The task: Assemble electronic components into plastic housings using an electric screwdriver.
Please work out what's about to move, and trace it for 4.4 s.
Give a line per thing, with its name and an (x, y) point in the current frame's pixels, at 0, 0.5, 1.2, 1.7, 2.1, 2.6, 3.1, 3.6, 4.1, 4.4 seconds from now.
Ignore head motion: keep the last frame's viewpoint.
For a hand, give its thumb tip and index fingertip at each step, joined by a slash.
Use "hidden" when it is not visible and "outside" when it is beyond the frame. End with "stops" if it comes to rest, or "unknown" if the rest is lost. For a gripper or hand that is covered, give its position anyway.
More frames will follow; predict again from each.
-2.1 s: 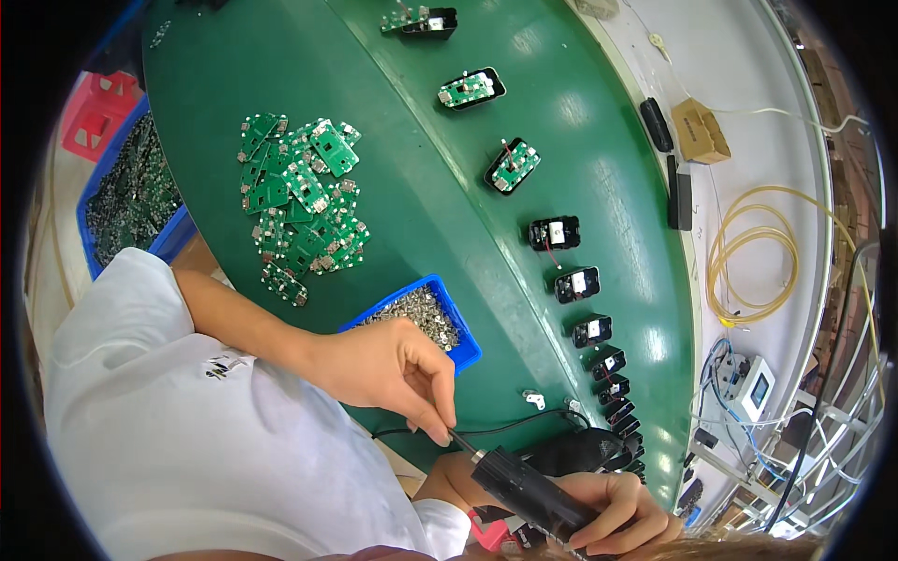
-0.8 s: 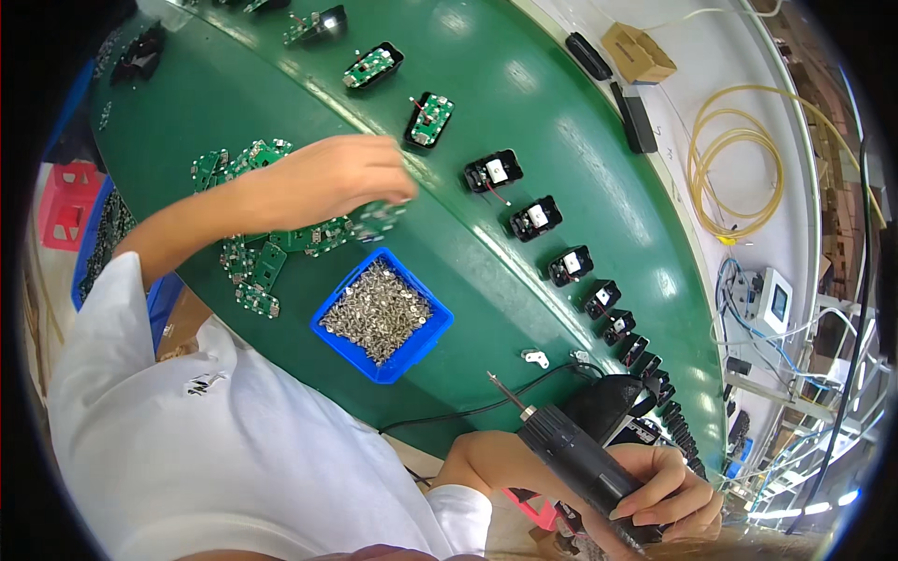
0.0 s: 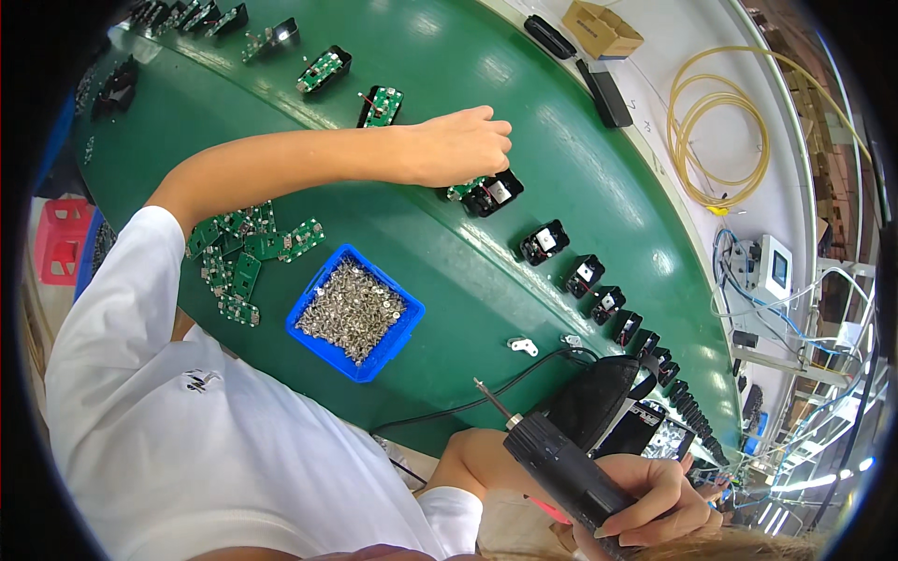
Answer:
black electric screwdriver: (564, 470) (562, 471) (563, 468) (562, 474) (564, 482) (563, 481) (647, 315) (652, 281) (630, 271) (629, 281)
green circuit board: (467, 184) (457, 166) (410, 134) stops
green circuit board: (300, 240) (300, 240) (306, 246) (386, 227) (489, 187) (488, 184) (473, 175) stops
left hand: (484, 170)/(473, 167) (483, 162)/(478, 157) (311, 240)/(316, 226) (388, 215)/(398, 208) (497, 166)/(512, 173) (501, 168)/(513, 169) (361, 319)/(373, 312) (338, 346)/(342, 341) (337, 342)/(345, 336) (324, 340)/(334, 333)
right hand: (701, 514)/(699, 516) (692, 514)/(705, 513) outside/(690, 559) outside outside outside (721, 398)/(726, 316) (724, 298)/(703, 274) (685, 288)/(670, 258) (679, 302)/(661, 270)

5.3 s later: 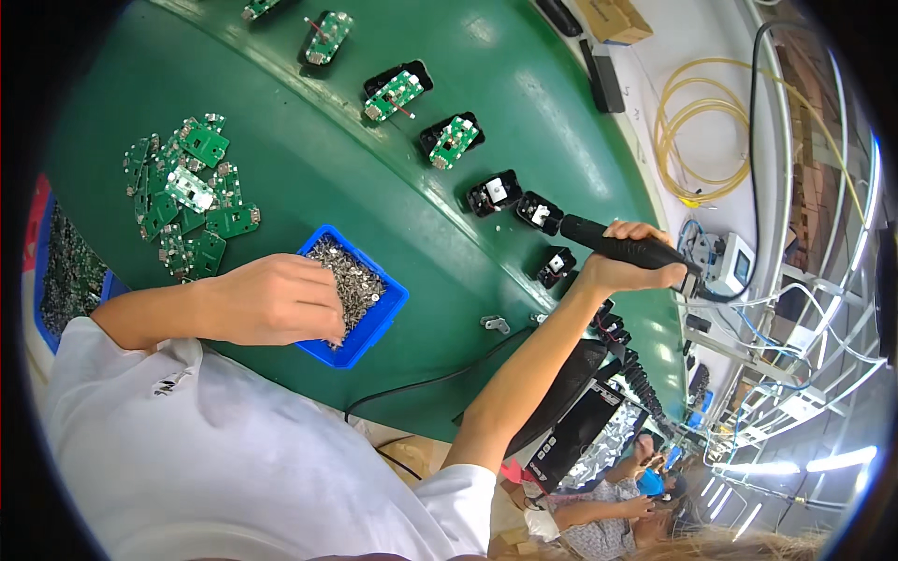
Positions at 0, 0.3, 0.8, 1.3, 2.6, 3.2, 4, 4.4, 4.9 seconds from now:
black electric screwdriver: (624, 247) (599, 388) (492, 500) (519, 459) (603, 298) (554, 431) (555, 414) (560, 424) (557, 431)
green circuit board: (233, 220) (233, 220) (233, 220) (233, 220) (233, 220) (233, 220) (280, 221) (309, 222) (296, 223)
black plastic housing: (539, 212) (525, 192) stops
left hand: (328, 340)/(329, 333) (344, 364)/(341, 350) (322, 414)/(314, 397) (362, 405)/(373, 372) (320, 347)/(324, 331) (359, 360)/(378, 352) (273, 254)/(279, 186) (286, 244)/(304, 207) (305, 207)/(304, 195)
right hand: (688, 276)/(657, 232) (690, 470)/(689, 422) outside (656, 551)/(634, 517) (647, 340)/(630, 294) (667, 497)/(664, 470) (646, 496)/(660, 455) (646, 513)/(656, 476) (634, 524)/(646, 489)

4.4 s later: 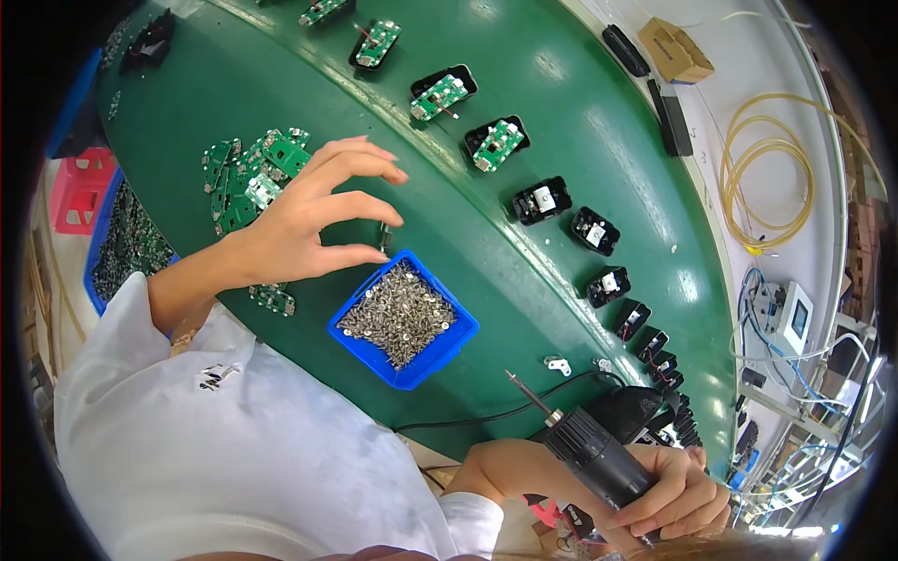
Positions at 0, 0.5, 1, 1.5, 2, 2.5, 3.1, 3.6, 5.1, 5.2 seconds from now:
black electric screwdriver: (603, 463) (599, 469) (596, 475) (593, 481) (596, 459) (599, 475) (610, 498) (613, 484) (619, 501) (619, 506)
green circuit board: (383, 238) (371, 240) (522, 216) (530, 201) stops
green circuit board: hidden hidden hidden hidden hidden (379, 217) (598, 210) (584, 212) stops
left hand: (358, 256)/(379, 222) (379, 224)/(380, 213) (519, 194)/(526, 189) (542, 178)/(542, 167) (304, 197)/(295, 185) (362, 190)/(362, 173) (574, 179)/(568, 174) (494, 172)/(498, 157) (610, 237)/(614, 234) (606, 238)/(611, 233)
right hand: (670, 560)/(688, 525) outside/(675, 537) unknown

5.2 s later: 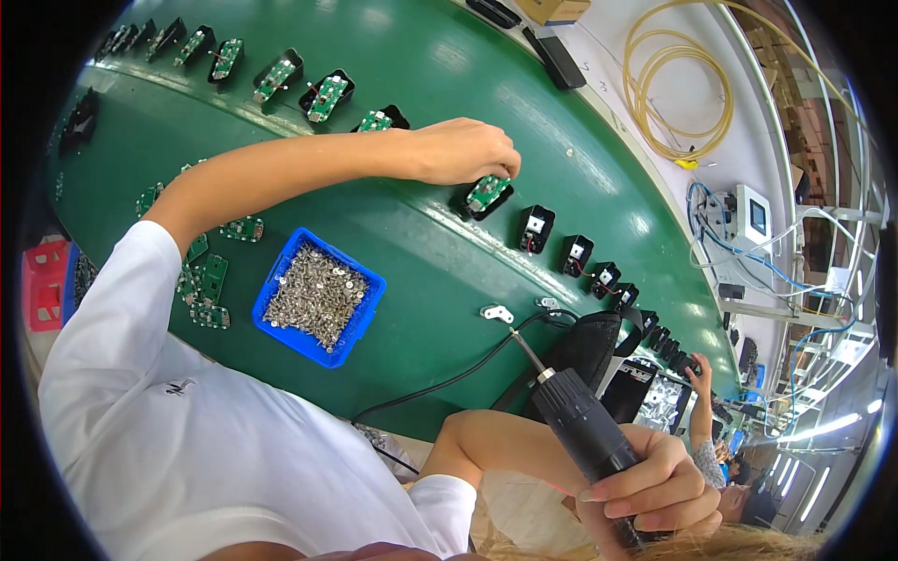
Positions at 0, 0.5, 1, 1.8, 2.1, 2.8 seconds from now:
black electric screwdriver: (589, 432) (632, 258) (620, 248) (618, 223) (595, 376) (541, 434)
left hand: (499, 173)/(504, 167) (311, 339)/(324, 332) (306, 339)/(313, 334) (329, 351)/(325, 332) (335, 352)/(341, 340) (356, 371)/(372, 365)
right hand: (660, 541)/(649, 516) (705, 293)/(672, 241) (688, 272)/(654, 233) (699, 220)/(656, 202) (752, 435)/(706, 388) (694, 528)/(680, 475)

